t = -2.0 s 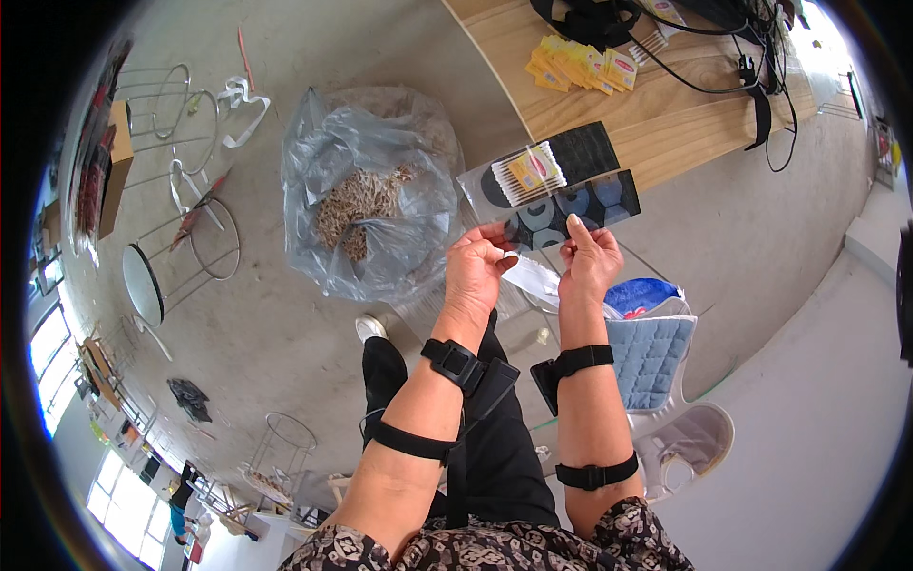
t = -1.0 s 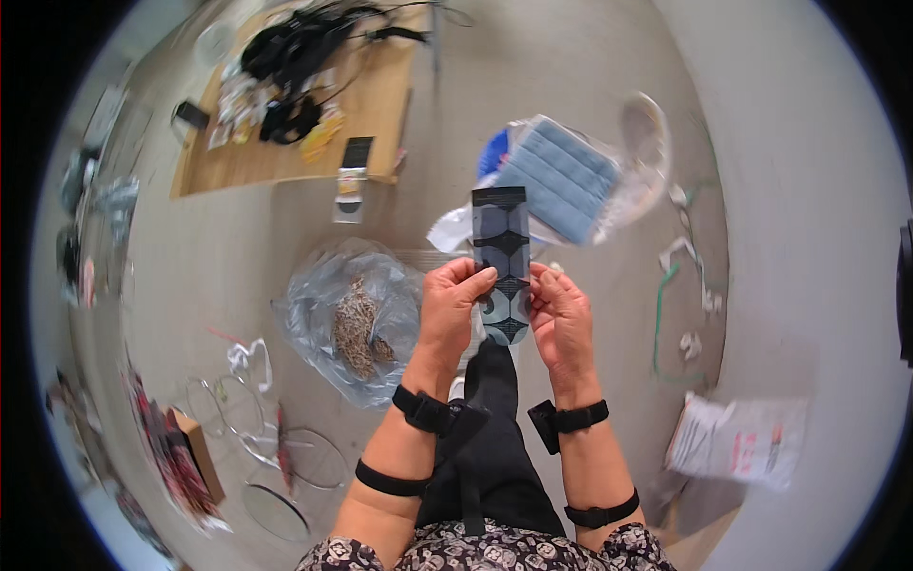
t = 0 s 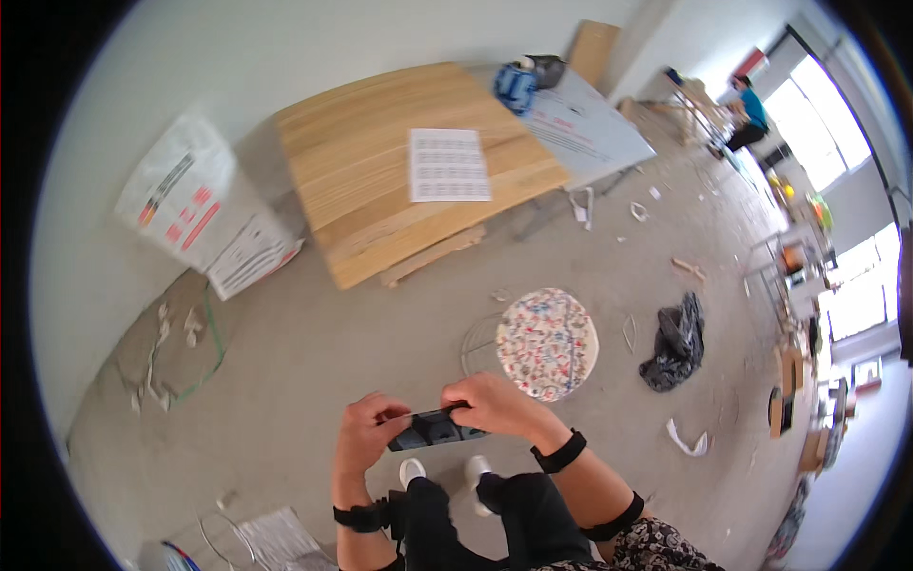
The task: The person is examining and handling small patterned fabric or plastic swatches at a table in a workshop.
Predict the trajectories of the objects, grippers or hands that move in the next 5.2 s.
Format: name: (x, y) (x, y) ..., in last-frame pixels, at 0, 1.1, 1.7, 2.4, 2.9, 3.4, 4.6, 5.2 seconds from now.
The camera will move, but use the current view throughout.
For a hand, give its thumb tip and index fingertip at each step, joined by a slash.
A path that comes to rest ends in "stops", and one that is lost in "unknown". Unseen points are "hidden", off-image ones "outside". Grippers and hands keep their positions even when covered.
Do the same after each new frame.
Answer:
black strip with blue circle pattern: (437, 427) (633, 230) (562, 182) (551, 176) stops
left hand: (401, 422)/(401, 411) (624, 233)/(617, 226) (550, 184)/(545, 182) (540, 173)/(539, 174) (531, 179)/(527, 176) stops
right hand: (459, 413)/(453, 408) (640, 227)/(639, 225) (570, 178)/(572, 178) (561, 183)/(558, 184) (559, 188)/(558, 191) (558, 189)/(554, 188) (554, 173)/(555, 171) (554, 175)/(554, 173)

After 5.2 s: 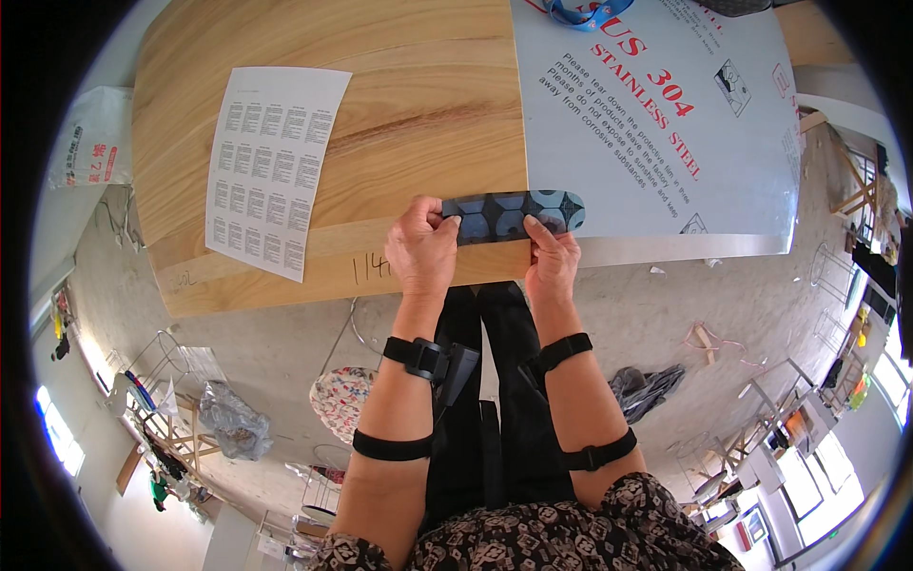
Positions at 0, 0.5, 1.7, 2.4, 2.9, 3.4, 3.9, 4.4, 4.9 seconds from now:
left hand: (454, 221)/(442, 215) (456, 220)/(442, 214) (455, 223)/(443, 219) (456, 223)/(444, 217) (455, 223)/(443, 217) (456, 222)/(443, 213) (458, 222)/(445, 212) (457, 223)/(439, 207) (496, 277)/(490, 226)
right hand: (528, 221)/(539, 211) (526, 220)/(539, 214) (528, 225)/(535, 221) (528, 230)/(534, 226) stops

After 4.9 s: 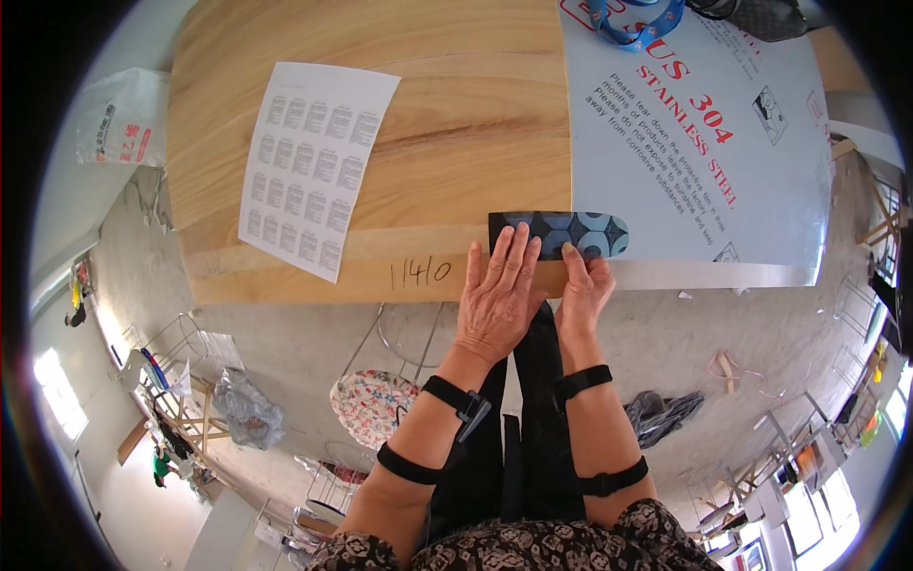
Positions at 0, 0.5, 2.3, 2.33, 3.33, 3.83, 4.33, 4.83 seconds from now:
black strip with blue circle pattern: (559, 236) (561, 234) (597, 218) (594, 218) (596, 217) (582, 224) (568, 232) (565, 237)
left hand: (536, 293)/(535, 242) (540, 296)/(536, 239) (555, 247)/(552, 233) (555, 246)/(552, 233) (549, 250)/(543, 238) (568, 238)/(563, 221) (497, 264)/(482, 212) (490, 250)/(497, 201)
right hand: (570, 247)/(573, 248) (571, 247)/(575, 250) (594, 235)/(595, 228) (590, 237)/(594, 230) (604, 221)/(597, 219) (600, 242)/(596, 233) (572, 246)/(585, 241) (564, 257)/(583, 249)

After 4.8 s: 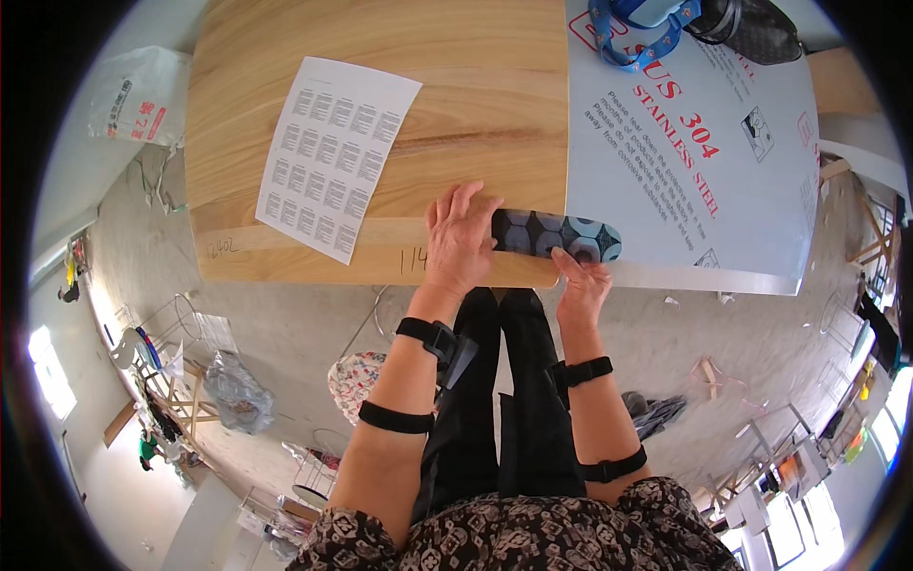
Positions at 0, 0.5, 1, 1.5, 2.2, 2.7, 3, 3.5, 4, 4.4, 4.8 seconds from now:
black strip with blue circle pattern: (556, 236) (540, 246) (528, 251) (548, 233) (552, 232) (552, 231) (553, 231) (548, 228) (539, 230) stops
left hand: (490, 244)/(498, 201) (490, 221)/(509, 209) (487, 224)/(490, 218) (499, 214)/(498, 211) (505, 214)/(502, 211) (507, 212)/(503, 212) (507, 212)/(503, 212) (502, 211)/(498, 211) (494, 217)/(491, 213) (484, 215)/(483, 212) (497, 213)/(490, 210)
right hand: (555, 253)/(573, 247) (533, 265)/(544, 251) (518, 269)/(527, 263) (559, 246)/(565, 250) (563, 244)/(566, 246) (564, 243)/(566, 254) (564, 242)/(565, 254) (559, 240)/(559, 247) (543, 239)/(544, 246) (538, 235)/(540, 247) (559, 243)/(547, 240)

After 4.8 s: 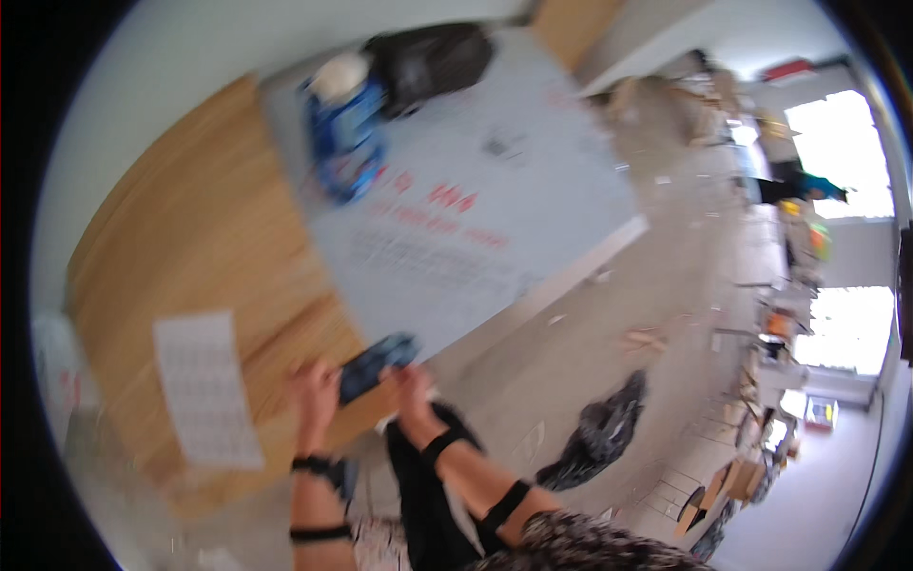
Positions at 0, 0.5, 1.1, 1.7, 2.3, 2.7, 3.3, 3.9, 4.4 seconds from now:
left hand: (339, 375)/(333, 376) (342, 373)/(336, 375) (341, 374)/(337, 375) (341, 374)/(337, 376) (341, 374)/(338, 376) (342, 374)/(339, 375) (352, 382)/(333, 361) (378, 417)/(342, 385) (406, 404)/(373, 366)
right hand: (403, 364)/(392, 368) (395, 368)/(402, 373) (395, 368)/(401, 370) (394, 368)/(403, 372) (394, 367)/(403, 372) (395, 368)/(403, 371) (396, 367)/(403, 368) (398, 366)/(406, 372) (406, 372)/(412, 374)

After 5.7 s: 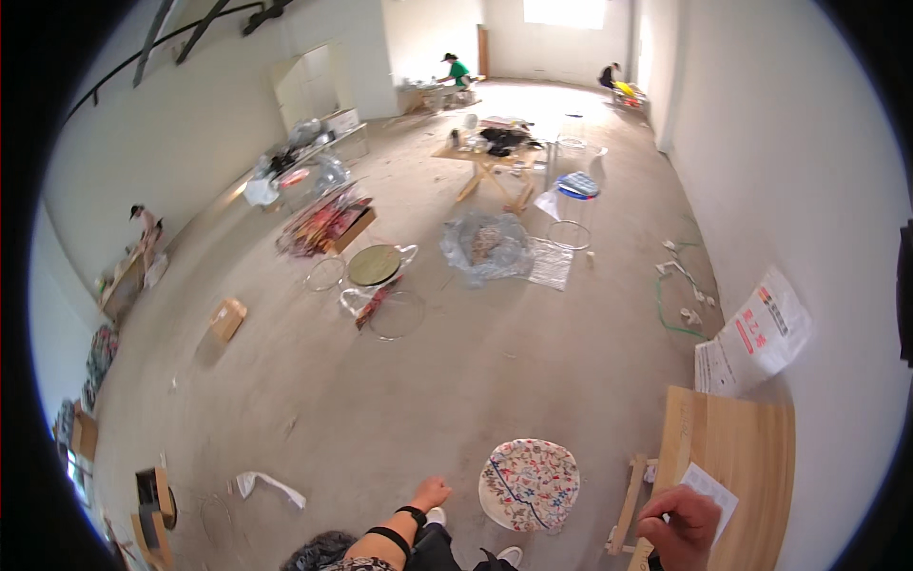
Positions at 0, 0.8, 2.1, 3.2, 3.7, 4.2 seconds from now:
left hand: (452, 491)/(447, 491) (327, 527)/(330, 534) outside outside outside outside
right hand: (640, 525)/(643, 525) (123, 435)/(128, 427) (102, 418)/(113, 427) (325, 453)/(332, 452) (326, 462)/(333, 461) (308, 471)/(315, 470)

